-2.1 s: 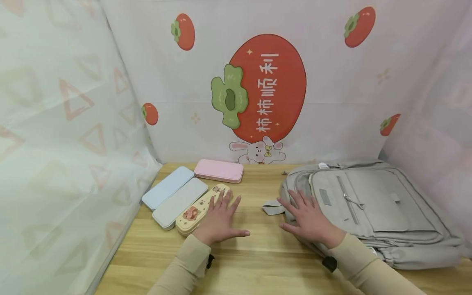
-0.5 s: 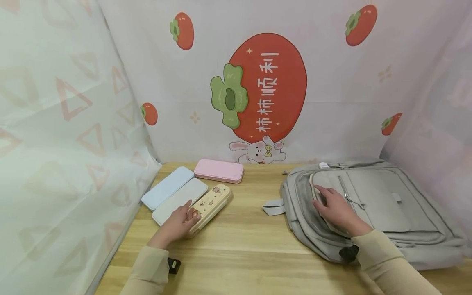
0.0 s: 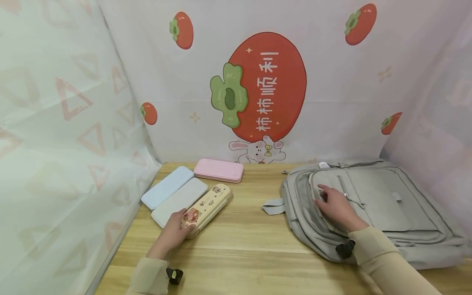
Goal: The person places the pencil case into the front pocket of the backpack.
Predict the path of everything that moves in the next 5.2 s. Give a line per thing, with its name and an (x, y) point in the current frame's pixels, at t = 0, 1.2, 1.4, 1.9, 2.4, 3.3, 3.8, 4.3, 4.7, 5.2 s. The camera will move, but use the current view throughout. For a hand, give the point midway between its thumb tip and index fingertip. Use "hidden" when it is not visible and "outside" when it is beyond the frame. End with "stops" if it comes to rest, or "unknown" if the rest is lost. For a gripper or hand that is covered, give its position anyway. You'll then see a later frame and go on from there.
cream cartoon pencil case: (206, 209) (212, 210) (212, 211) (215, 209) (228, 204) (266, 211) (275, 214) (285, 215) (296, 216) (309, 218)
grey backpack: (369, 211) (369, 212) (367, 212) (360, 213) (354, 213) (356, 214) (357, 214) stops
left hand: (188, 219) (188, 221) (187, 221) (189, 219) (197, 213) (229, 210) (240, 210) (250, 208) (263, 209) (274, 208)
right hand: (317, 195) (326, 201) (327, 198) (325, 194) (327, 192) (330, 191) (336, 191) (342, 189) (352, 186) (356, 186)

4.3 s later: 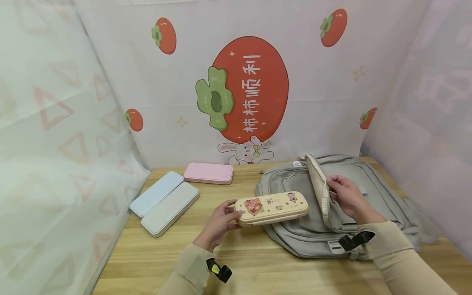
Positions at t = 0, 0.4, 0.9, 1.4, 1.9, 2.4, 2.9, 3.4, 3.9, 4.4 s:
cream cartoon pencil case: (271, 208) (282, 209) (293, 209) (300, 209) (307, 208) (308, 207) (312, 205) (314, 204) (316, 205) (317, 207)
left hand: (240, 207) (253, 207) (264, 206) (272, 205) (282, 204) (284, 203) (296, 203) (302, 201) (308, 203) (309, 205)
right hand: (326, 182) (335, 179) (339, 179) (344, 177) (339, 176) (346, 176) stops

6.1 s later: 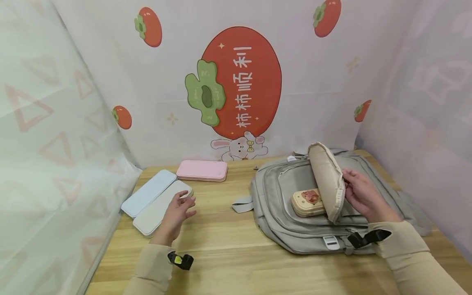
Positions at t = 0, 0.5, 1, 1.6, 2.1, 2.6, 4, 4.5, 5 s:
pale grey pencil case: (160, 207) (160, 207) (160, 207) (163, 207) (163, 207) (165, 208) (168, 207) (172, 202) (179, 198)
left hand: (190, 195) (153, 202) (129, 214) (132, 221) (141, 221) (141, 224) (138, 224) (143, 218) (150, 211)

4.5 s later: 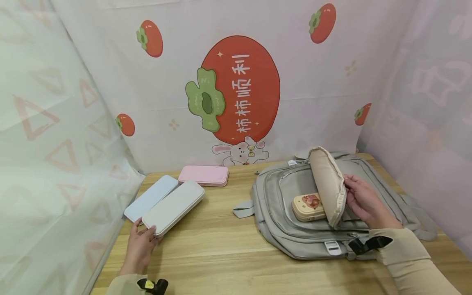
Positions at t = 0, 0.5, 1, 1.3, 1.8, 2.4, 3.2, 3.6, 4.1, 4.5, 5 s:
pale grey pencil case: (173, 207) (181, 204) (191, 198) (200, 193) (215, 189) (232, 188) (257, 188) (264, 188) (269, 187) (274, 187) (285, 188)
left hand: (146, 224) (152, 216) (164, 209) (174, 204) (188, 199) (204, 196) (229, 192) (235, 190) (241, 187) (247, 187) (260, 185)
right hand: (345, 177) (345, 177) (345, 176) (345, 177) (343, 177) (339, 177) (335, 179) stops

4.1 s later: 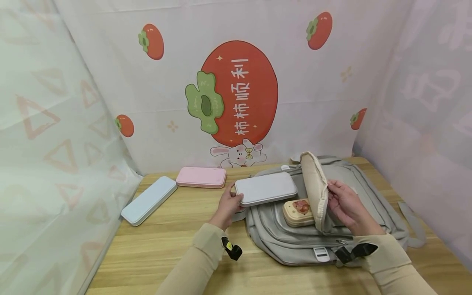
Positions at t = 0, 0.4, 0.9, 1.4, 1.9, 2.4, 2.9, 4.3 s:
pale grey pencil case: (266, 188) (271, 189) (281, 189) (286, 188) (290, 187) stops
left hand: (239, 189) (244, 188) (257, 187) (268, 185) (276, 186) (279, 187) (278, 189) (208, 187)

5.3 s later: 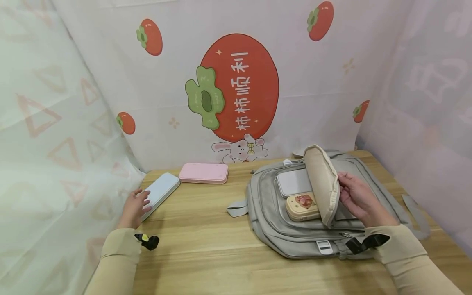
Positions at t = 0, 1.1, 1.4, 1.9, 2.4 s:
left hand: (142, 190) (132, 208) stops

